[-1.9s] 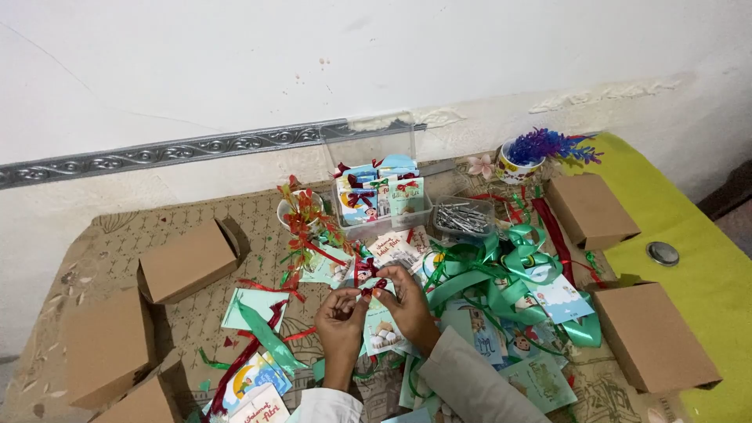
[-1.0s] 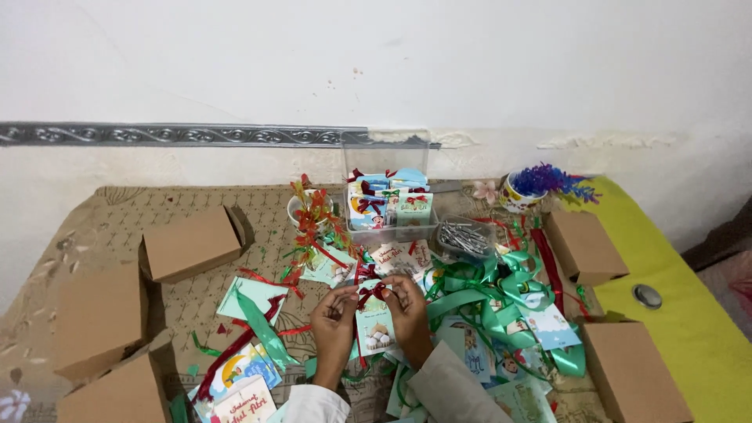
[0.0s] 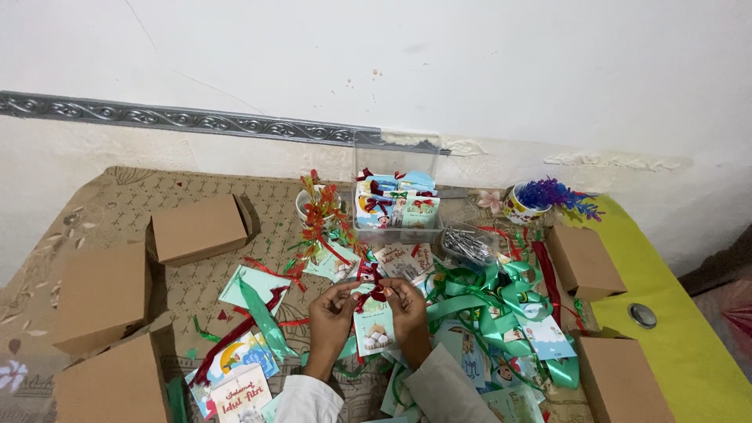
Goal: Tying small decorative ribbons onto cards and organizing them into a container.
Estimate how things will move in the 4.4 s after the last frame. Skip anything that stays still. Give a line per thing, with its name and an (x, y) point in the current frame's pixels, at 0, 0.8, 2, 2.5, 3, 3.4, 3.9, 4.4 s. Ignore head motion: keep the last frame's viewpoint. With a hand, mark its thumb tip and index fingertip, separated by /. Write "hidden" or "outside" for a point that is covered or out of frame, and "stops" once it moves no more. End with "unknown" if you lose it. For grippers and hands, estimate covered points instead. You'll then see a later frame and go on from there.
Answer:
mint green card with red bow: (374, 323) (372, 322) (378, 329) (378, 330) (368, 314) (368, 309) (401, 227) (377, 208)
left hand: (357, 298)/(361, 286) (356, 298)/(361, 286) (365, 303)/(368, 292) (373, 307)/(371, 294) (348, 295)/(345, 280) (349, 291)/(343, 272) stops
right hand: (386, 292)/(380, 284) (389, 291)/(386, 276) (381, 299)/(376, 296) (384, 299)/(381, 298) (381, 297)/(381, 276) (380, 302)/(385, 304) (422, 236)/(418, 229) (395, 216)/(396, 209)

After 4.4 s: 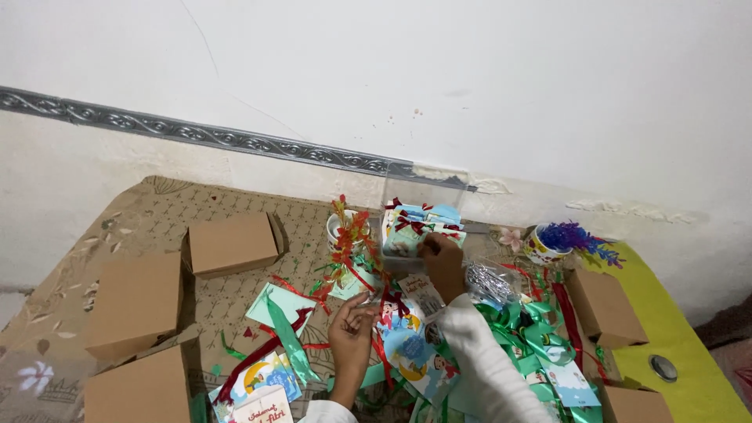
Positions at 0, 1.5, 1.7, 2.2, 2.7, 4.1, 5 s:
silver safety pin: hidden hidden hidden hidden (497, 273) (516, 268) (509, 272)
right hand: (422, 248)/(423, 242) (506, 289)/(503, 287) (501, 284)/(498, 283) (496, 289)/(493, 287) (503, 284)/(502, 280) (516, 269)/(509, 270) (499, 274)/(510, 267)

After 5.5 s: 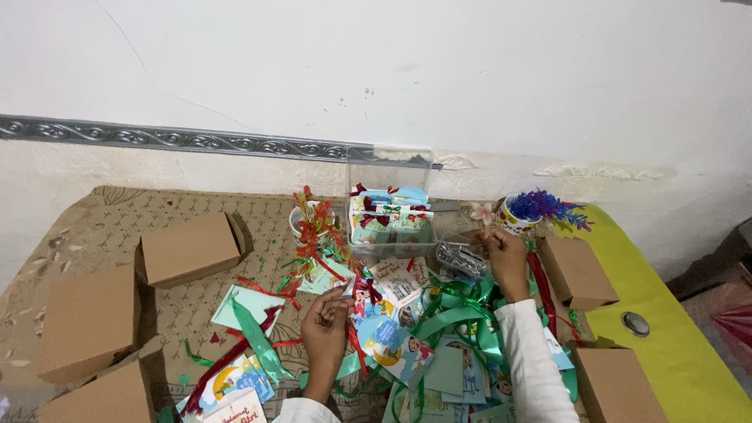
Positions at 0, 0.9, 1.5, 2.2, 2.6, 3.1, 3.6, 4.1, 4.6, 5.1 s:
silver safety pin: (482, 239) (367, 302) (350, 310) (349, 308) (349, 308) (347, 303) (350, 307) (351, 304) (354, 307) (357, 311)
left hand: (344, 306)/(342, 292) (350, 303)/(349, 293) (342, 305)/(345, 302) (345, 306)/(348, 303) (346, 308)/(350, 303) (339, 302)/(351, 305) (352, 309)/(352, 304) (348, 306)/(348, 302) (355, 309)/(354, 307) (360, 313)/(360, 310)
right hand: (484, 235)/(476, 238) (368, 308)/(366, 308) (356, 319)/(352, 312) (352, 320)/(350, 306) (355, 317)/(354, 312) (354, 318)/(354, 313) (357, 317)/(356, 310) (358, 319)/(354, 310) (359, 313)/(357, 312) (363, 311)/(362, 311)

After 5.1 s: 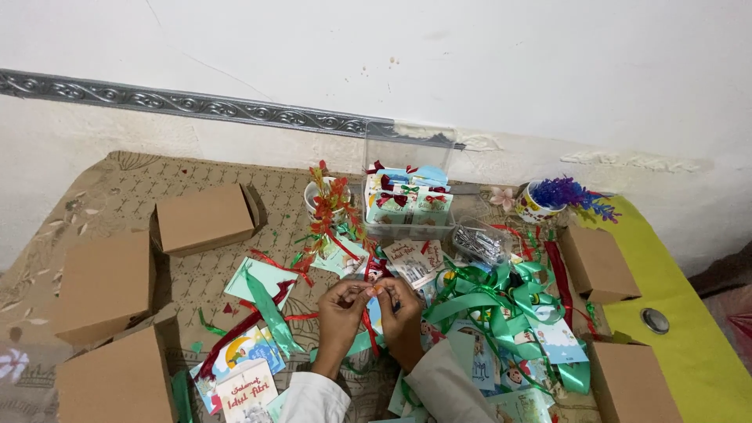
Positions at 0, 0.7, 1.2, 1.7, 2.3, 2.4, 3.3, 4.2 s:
cream Idul Fitri card: (410, 264) (410, 264) (410, 264) (410, 264) (410, 264) (410, 264) (407, 271) (365, 299)
left hand: (373, 291)/(372, 289) (368, 290)/(370, 289) (364, 290)/(367, 289) (358, 287)/(360, 284) (363, 288)/(366, 285) (365, 288)/(367, 286) (363, 285)/(366, 282) (355, 287)/(356, 277)
right hand: (376, 290)/(375, 290) (376, 292)/(373, 292) (376, 290)/(372, 295) (369, 297)/(367, 292) (368, 298)/(368, 287) (370, 295)/(369, 291) (410, 279)/(426, 274) (383, 300)/(399, 296)

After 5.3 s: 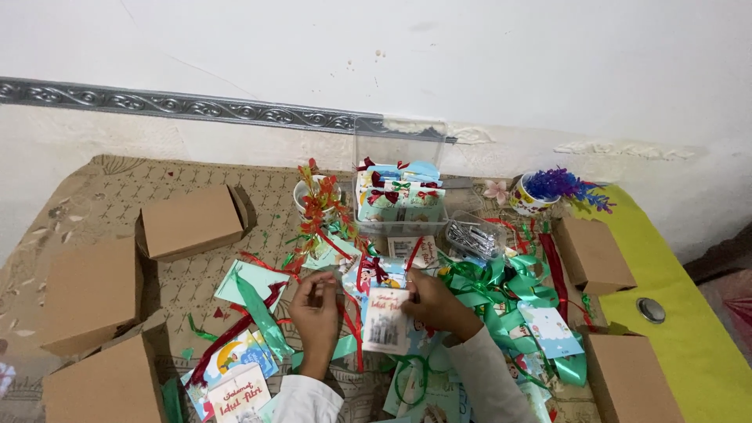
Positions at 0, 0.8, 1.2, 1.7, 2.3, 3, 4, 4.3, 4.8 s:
small dark red ribbon bow: (375, 268) (375, 266) (373, 274) (368, 280) (360, 278) stops
silver safety pin: (334, 280) (344, 278) (352, 276) stops
left hand: (333, 286)/(332, 274) (340, 285)/(343, 275) (353, 284)/(343, 263) (362, 293)/(356, 272) (350, 288)/(347, 273) (352, 286)/(350, 280) (353, 288)/(347, 276) (348, 285)/(341, 276) (351, 288)/(350, 274)
right hand: (405, 306)/(412, 296) (393, 276)/(393, 271) (390, 274)/(392, 268) (384, 280)/(382, 268) (367, 287)/(363, 292) (363, 287)/(359, 297) (364, 290)/(365, 288) (381, 279)/(377, 275) (366, 286)/(365, 277)

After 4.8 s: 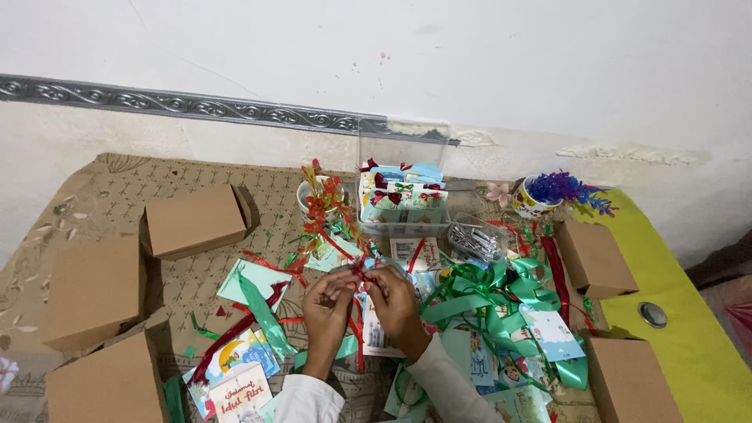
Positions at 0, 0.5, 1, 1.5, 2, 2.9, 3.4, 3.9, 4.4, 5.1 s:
small dark red ribbon bow: (360, 273) (362, 284) (362, 278) (358, 280) (359, 278) (361, 277) (362, 284) (371, 292) stops
right hand: (368, 286)/(367, 277) (373, 286)/(366, 276) (377, 280)/(377, 267) (371, 295)/(363, 283) (362, 292)/(363, 294) (359, 293)/(364, 274) (361, 295)/(360, 289) (371, 304)/(356, 283) (380, 303)/(363, 285) (374, 301)/(361, 285)

